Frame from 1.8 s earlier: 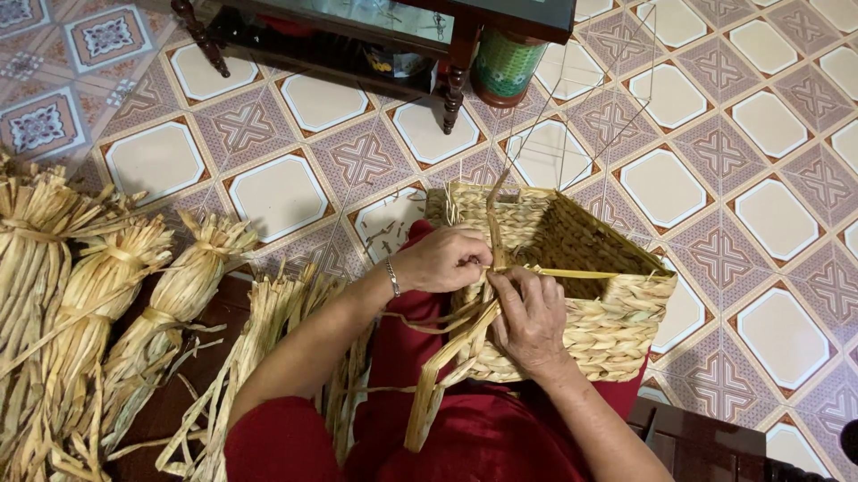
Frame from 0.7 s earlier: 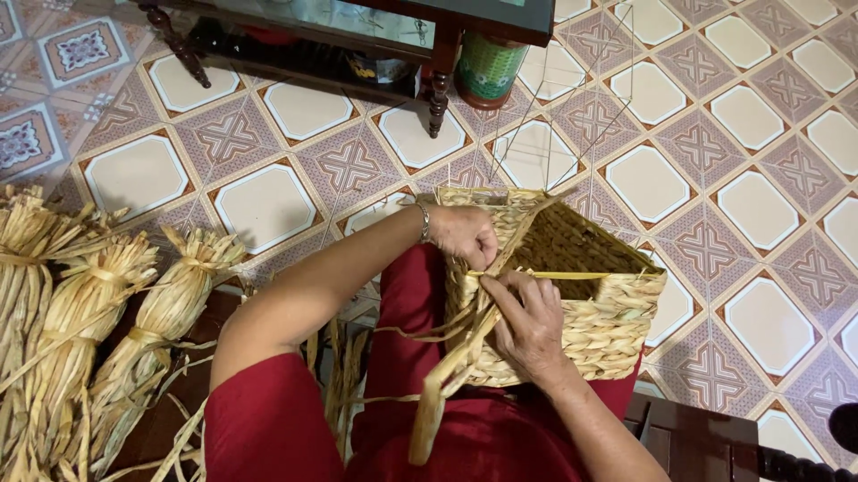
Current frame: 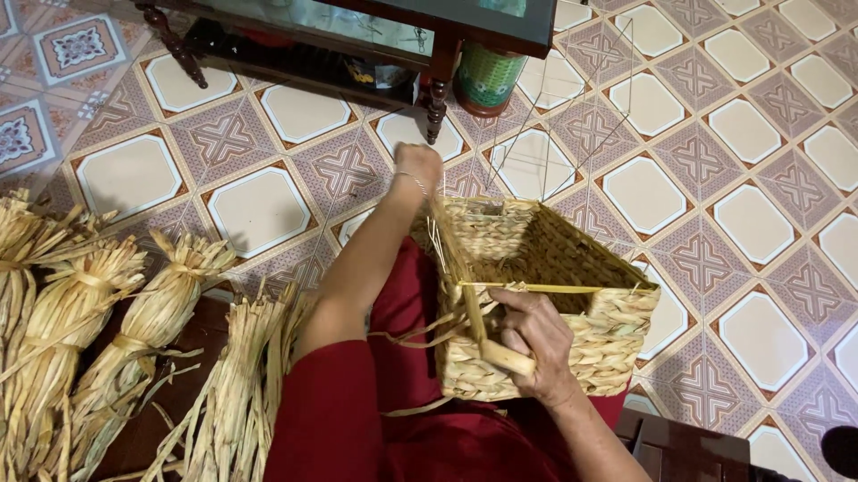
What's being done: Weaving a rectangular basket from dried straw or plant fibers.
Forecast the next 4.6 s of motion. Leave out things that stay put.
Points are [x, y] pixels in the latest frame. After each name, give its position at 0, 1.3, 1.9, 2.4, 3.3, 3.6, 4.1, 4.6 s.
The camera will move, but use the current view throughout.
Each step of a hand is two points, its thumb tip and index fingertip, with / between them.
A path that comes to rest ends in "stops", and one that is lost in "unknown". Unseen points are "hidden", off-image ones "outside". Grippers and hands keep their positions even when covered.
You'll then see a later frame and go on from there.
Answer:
rectangular woven straw basket: [543, 297] [549, 296] [550, 297] [562, 295] [507, 279] [521, 274] [505, 275] [510, 276]
long flat straw strand: [466, 295] [430, 210] [418, 188] [461, 218] [532, 265] [547, 254] [526, 261] [540, 266]
thin straw strand: [416, 341] [421, 334] [427, 338] [500, 337] [613, 377] [618, 374] [599, 391] [598, 395]
left hand: [431, 183]/[423, 176] [440, 229]/[437, 205] [466, 272]/[468, 270] [472, 161]/[472, 161] [517, 277]/[509, 263] [530, 249]/[514, 254] [529, 251]/[523, 252] [524, 269]/[523, 257]
right hand: [500, 324]/[514, 333] [510, 302]/[519, 265] [496, 289]/[512, 284] [607, 253]/[625, 281] [638, 254]/[622, 255] [633, 288]/[639, 278] [606, 312]/[604, 287] [604, 314]/[603, 292]

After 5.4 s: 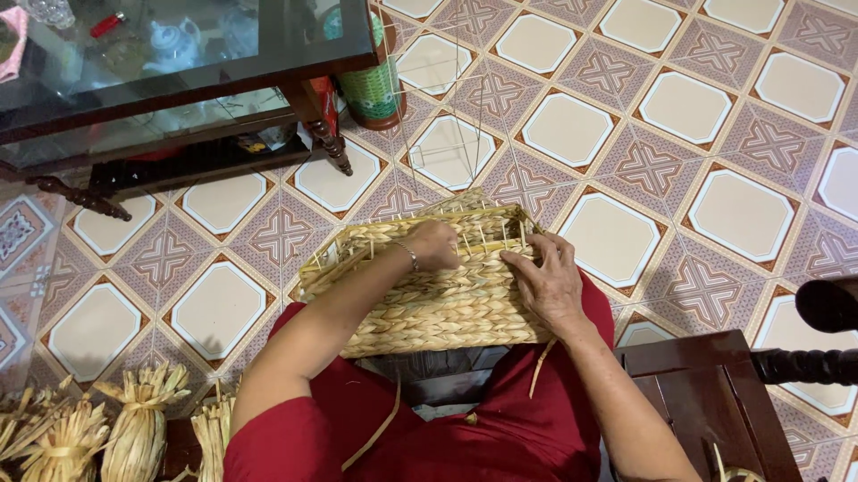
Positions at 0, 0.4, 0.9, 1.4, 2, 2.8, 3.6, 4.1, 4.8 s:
long flat straw strand: [362, 254] [384, 261] [408, 262] hidden hidden [503, 214] [538, 292] [541, 326] [527, 374]
thin straw strand: [542, 359] [542, 359] [544, 357] [542, 348] [547, 337] [549, 328] [556, 330] [539, 353] [550, 314]
left hand: [445, 261]/[440, 255] [445, 247]/[434, 258] [478, 242]/[476, 250] [490, 216]/[492, 218] [489, 218]/[477, 221] [503, 186]/[490, 196] [536, 347]/[552, 324] [536, 394]/[546, 327] [466, 454]/[438, 437]
right hand: [518, 273]/[507, 254] [516, 271]/[506, 255] [517, 270]/[506, 255] [520, 267]/[521, 241] [529, 245]/[521, 229] [526, 243]/[517, 239] [536, 236]/[534, 225] [542, 264]/[535, 276] [572, 235]/[557, 255]

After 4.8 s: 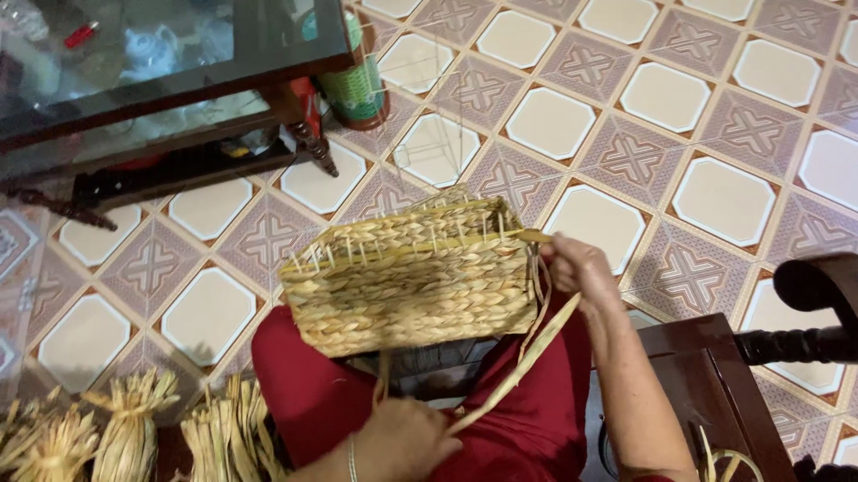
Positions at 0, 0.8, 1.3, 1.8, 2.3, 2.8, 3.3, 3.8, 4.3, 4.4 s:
long flat straw strand: [516, 375] [541, 388] [536, 372] [518, 370] [523, 369] [522, 367] [524, 368] stops
thin straw strand: [539, 315] [534, 336] [524, 337] [559, 313] [541, 316] [462, 242] [486, 240] [476, 245] stops
left hand: [457, 456]/[429, 440] [514, 241]/[512, 240] [503, 257]/[520, 230] [492, 269]/[507, 256] [514, 253]/[512, 248] [480, 240]/[480, 226] [499, 255]/[498, 253] [461, 255]/[459, 243] [460, 268]/[457, 274] [456, 259]/[457, 263]
right hand: [559, 235]/[544, 255] [544, 269]/[536, 291] [572, 270]/[551, 274] [548, 244]/[545, 247] [545, 236]/[531, 241] [508, 241]/[503, 234] [503, 244]/[495, 238] [504, 252]/[500, 243] [494, 239]/[501, 237] [493, 236]/[507, 214]

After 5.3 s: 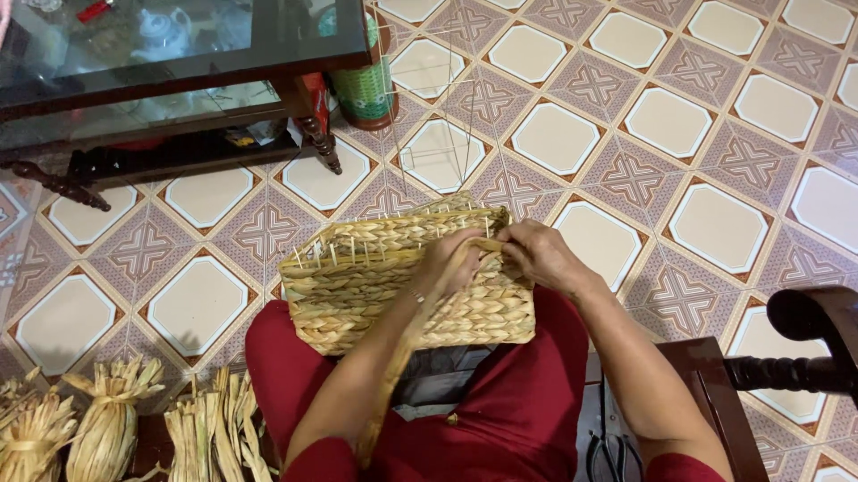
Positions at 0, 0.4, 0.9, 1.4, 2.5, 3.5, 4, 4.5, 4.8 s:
rectangular woven straw basket: [408, 281] [408, 279] [409, 281] [411, 281] [414, 283] [420, 290] [439, 287] [445, 278] [445, 282]
long flat straw strand: [406, 341] [418, 346] [357, 317] [348, 334] [343, 343] [344, 371] [412, 325] [413, 340] [413, 343]
thin straw strand: hidden hidden [471, 287] [467, 287] [464, 240] hidden hidden hidden hidden
left hand: [477, 247]/[483, 238] [491, 258]/[492, 261] [458, 269]/[451, 250] [446, 295]/[449, 271] [475, 243]/[474, 240] [444, 283]/[436, 289] [371, 310]/[375, 308] [226, 417]/[222, 422] [203, 423]/[203, 426]
right hand: [500, 249]/[499, 246] [499, 242]/[501, 236] [491, 255]/[496, 251] [488, 241]/[492, 233] [492, 251]/[488, 244] [481, 254]/[491, 249] [497, 242]/[505, 236] [508, 235]/[516, 232] [507, 236]/[513, 231]

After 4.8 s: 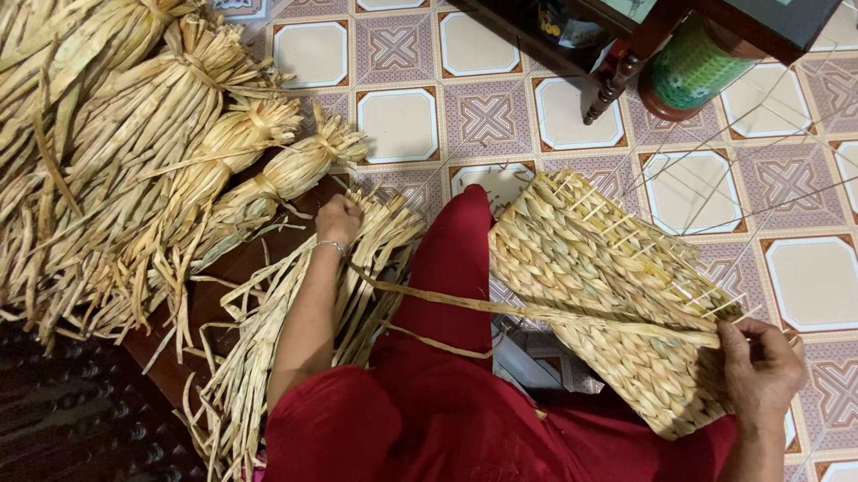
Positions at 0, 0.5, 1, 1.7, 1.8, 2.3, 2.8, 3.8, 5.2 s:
rectangular woven straw basket: [617, 301] [620, 301] [619, 300] [623, 298] [624, 298] [619, 301] [626, 283] [634, 282] [623, 285]
long flat straw strand: [536, 313] [537, 312] [534, 312] [542, 312] [544, 311] [537, 321] [585, 275] hidden [606, 308]
golden straw strand: hidden hidden [338, 209] [329, 222] [332, 220] [448, 258] [531, 258] [533, 256] [483, 273]
left hand: [355, 209]/[352, 209] [343, 216]/[338, 212] [339, 183]/[349, 191] [344, 205]/[346, 206] [346, 201]/[349, 201] [578, 250]/[596, 238] [694, 318]/[708, 313] [655, 276]/[663, 275] [610, 279]/[612, 282]
right hand: [728, 330]/[738, 332] [734, 331]/[739, 337] [736, 333]/[745, 337] [742, 336]/[747, 339] [743, 339]/[748, 339] [731, 339]/[749, 345] [711, 344]/[730, 344] [705, 322]/[713, 309] [697, 302]/[699, 315]

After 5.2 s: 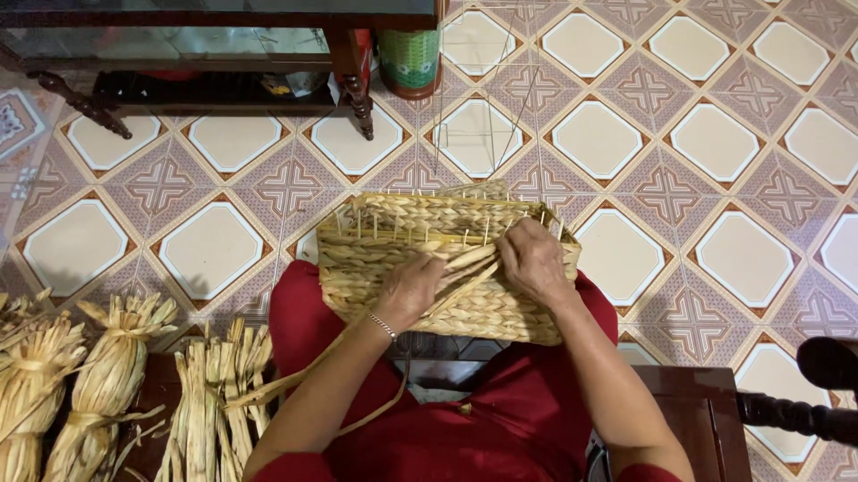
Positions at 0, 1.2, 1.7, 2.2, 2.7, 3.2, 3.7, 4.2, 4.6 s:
long flat straw strand: [449, 295] [373, 298] [374, 299] [365, 309] [464, 271] [451, 270] [372, 303] [366, 288] [388, 314]
golden straw strand: [335, 348] [366, 294] [367, 299] [359, 316] [461, 261] [334, 347] [340, 337] [313, 304] [344, 355]
left hand: [435, 270]/[437, 272] [490, 306]/[503, 296] [484, 250]/[487, 252] [464, 250]/[474, 237] [452, 271]/[444, 282] [415, 281]/[426, 275] [448, 284]/[462, 244] [451, 253]/[460, 239] [472, 263]/[477, 260]
right hand: [500, 240]/[509, 249] [498, 246]/[498, 240] [498, 252]/[501, 244] [490, 245]/[490, 246] [487, 241]/[495, 242] [479, 250]/[477, 239] [485, 242]/[489, 238] [482, 242]/[487, 235] [480, 241]/[482, 232]

